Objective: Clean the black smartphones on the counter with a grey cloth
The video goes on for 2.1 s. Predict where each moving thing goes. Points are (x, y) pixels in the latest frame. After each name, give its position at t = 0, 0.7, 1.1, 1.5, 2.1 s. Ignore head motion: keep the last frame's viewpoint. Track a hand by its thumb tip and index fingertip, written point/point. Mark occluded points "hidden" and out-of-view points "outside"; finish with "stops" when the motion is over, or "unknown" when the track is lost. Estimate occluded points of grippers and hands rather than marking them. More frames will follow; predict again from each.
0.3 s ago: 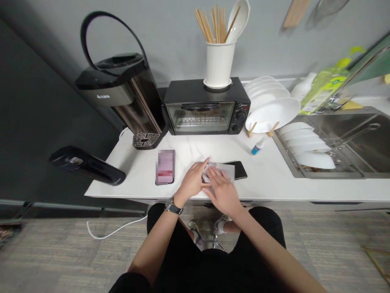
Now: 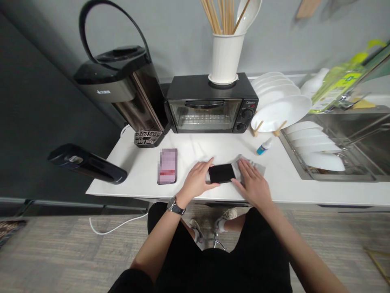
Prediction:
grey cloth: (249, 168) (227, 176) (235, 175) (243, 172) (257, 175)
black smartphone: (221, 173) (215, 176) (218, 173) (220, 172) (229, 178)
left hand: (219, 185)/(215, 158) (214, 182)/(216, 159) (217, 183)/(216, 159) (217, 183)/(217, 161) (222, 183)/(218, 184)
right hand: (226, 181)/(233, 161) (214, 198)/(218, 171) (220, 194)/(224, 170) (227, 190)/(230, 168) (253, 176)/(245, 170)

